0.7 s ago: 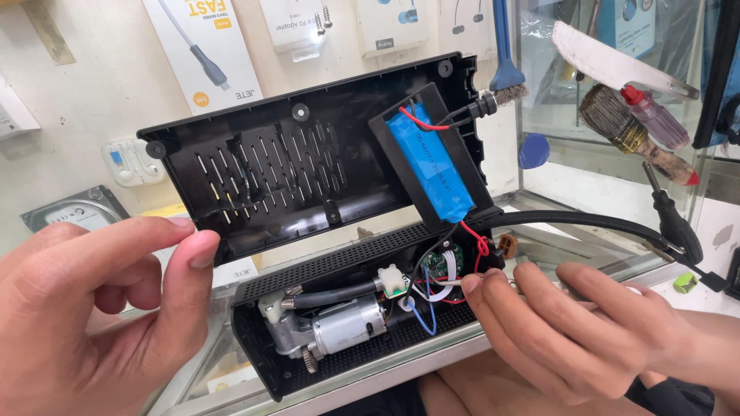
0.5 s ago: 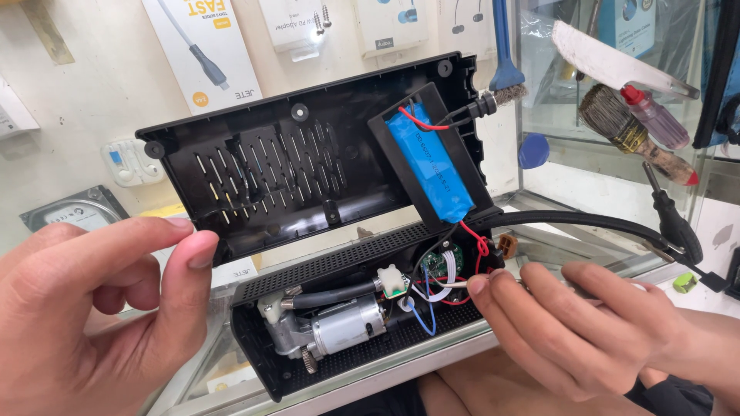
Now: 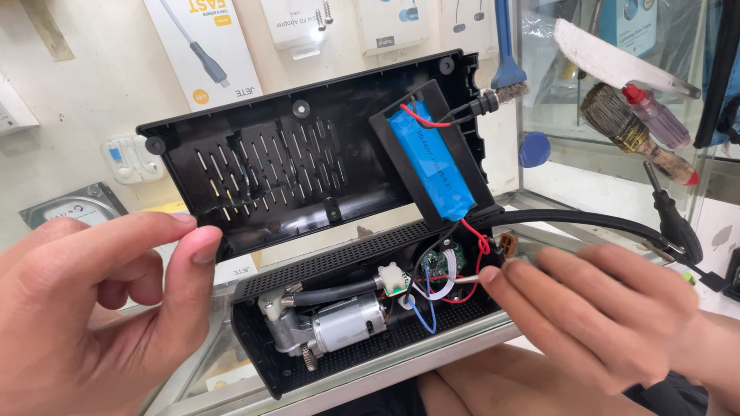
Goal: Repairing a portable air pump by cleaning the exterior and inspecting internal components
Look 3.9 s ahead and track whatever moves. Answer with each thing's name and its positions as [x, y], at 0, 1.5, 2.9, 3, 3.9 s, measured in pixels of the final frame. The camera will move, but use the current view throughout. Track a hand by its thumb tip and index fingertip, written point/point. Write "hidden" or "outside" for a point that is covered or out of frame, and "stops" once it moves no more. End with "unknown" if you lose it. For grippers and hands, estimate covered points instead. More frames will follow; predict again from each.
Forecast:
metal tweezers: [472, 278] [463, 267] [509, 285] [516, 286] [560, 303]
left hand: [203, 236]/[188, 245] [182, 221]/[165, 222] [458, 265]/[446, 293] [463, 267]/[449, 290] [472, 269]/[477, 275]
right hand: [494, 280]/[495, 276] [475, 274]/[491, 264] [551, 303]/[523, 269] [553, 303]/[531, 272] [588, 307]/[579, 287]

